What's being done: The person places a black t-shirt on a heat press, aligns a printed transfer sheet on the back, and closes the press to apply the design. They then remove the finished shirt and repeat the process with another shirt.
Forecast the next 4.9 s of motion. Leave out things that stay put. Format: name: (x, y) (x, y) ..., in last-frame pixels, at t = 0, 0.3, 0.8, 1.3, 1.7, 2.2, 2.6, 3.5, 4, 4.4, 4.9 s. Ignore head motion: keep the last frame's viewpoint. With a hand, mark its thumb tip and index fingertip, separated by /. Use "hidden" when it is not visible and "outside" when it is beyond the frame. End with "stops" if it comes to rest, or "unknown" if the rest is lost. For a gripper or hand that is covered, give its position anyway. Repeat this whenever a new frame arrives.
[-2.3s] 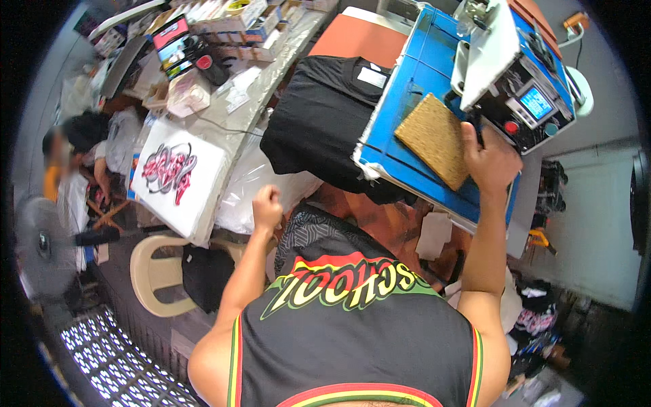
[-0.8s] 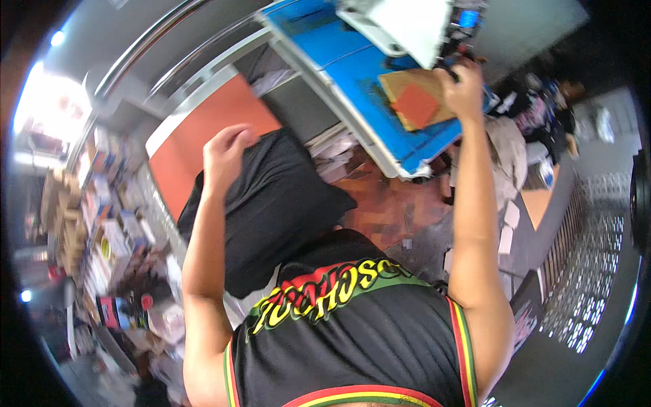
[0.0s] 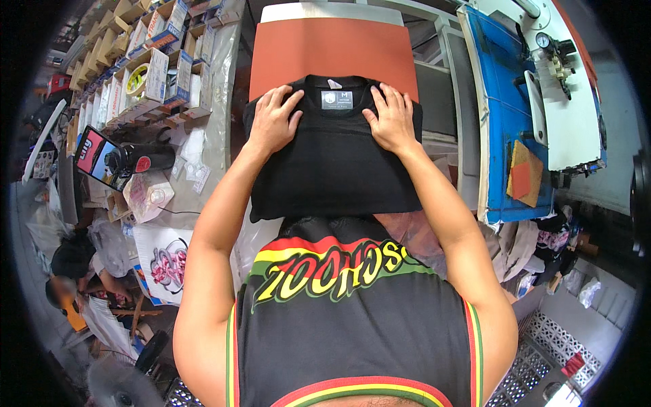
black t-shirt: (334, 158) (333, 155) (336, 122) (334, 104) (335, 94) (332, 100) (335, 110) (332, 126) (332, 114) (329, 109) (333, 105)
left hand: (294, 108)/(298, 94) (252, 103)/(246, 94) (202, 56)/(202, 53) (245, 17)/(241, 18) (290, 12)/(289, 7) (304, 43)/(304, 26) (245, 175)/(246, 175) (224, 181)/(235, 175) (225, 133)/(237, 136) (247, 44)/(261, 51) (239, 39)/(242, 42)
right hand: (369, 104)/(378, 88) (411, 105)/(417, 94) (480, 73)/(477, 69) (423, 24)/(421, 25) (372, 17)/(376, 12) (350, 42)/(361, 25) (426, 167)/(421, 165) (435, 176)/(427, 176) (432, 121)/(424, 129) (408, 50)/(399, 53) (428, 50)/(425, 53)

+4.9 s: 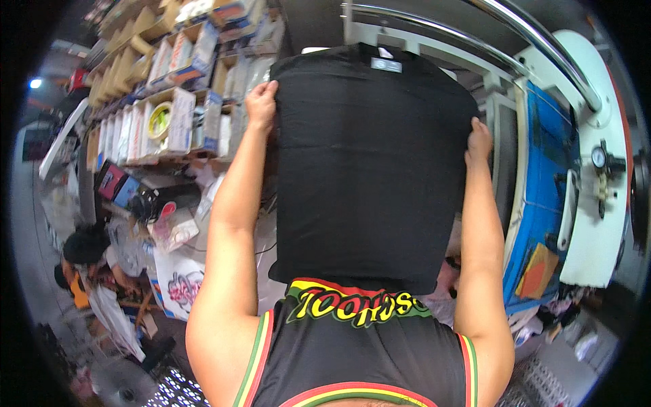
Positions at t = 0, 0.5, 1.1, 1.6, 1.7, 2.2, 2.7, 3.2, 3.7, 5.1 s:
small pink-lettered transfer strip: hidden hidden hidden hidden (185, 234) (227, 228) (372, 241) (423, 123) (415, 123) (423, 128)
left hand: (274, 81)/(276, 82) (293, 90)/(292, 95) (283, 229)/(294, 226) (198, 242)/(196, 240) (200, 237)/(197, 232) (224, 234)/(223, 230) (382, 252)/(386, 241) (388, 161)/(396, 151) (389, 82)/(398, 76) (406, 145)/(409, 124)
right hand: (474, 117)/(470, 118) (462, 123)/(458, 127) (441, 239)/(431, 235) (424, 254)/(417, 254) (423, 257)/(416, 257) (411, 297)/(414, 297) (390, 251)/(390, 244) (436, 126)/(435, 127) (434, 123)/(433, 124) (420, 158)/(436, 137)

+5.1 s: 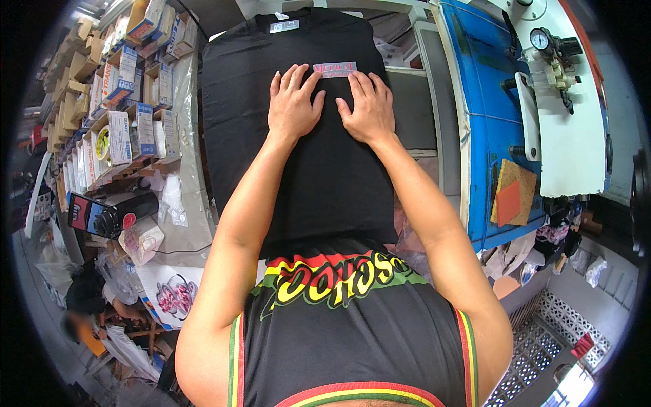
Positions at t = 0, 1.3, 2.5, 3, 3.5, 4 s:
left hand: (321, 92)/(319, 71) (318, 93)/(320, 75) (317, 93)/(319, 74) (317, 91)/(321, 72) (316, 90)/(320, 73) (309, 84)/(308, 71)
right hand: (341, 101)/(354, 76) (364, 86)/(378, 73) (343, 96)/(356, 67) (339, 94)/(353, 68) (338, 95)/(352, 68) (399, 131)/(405, 109)

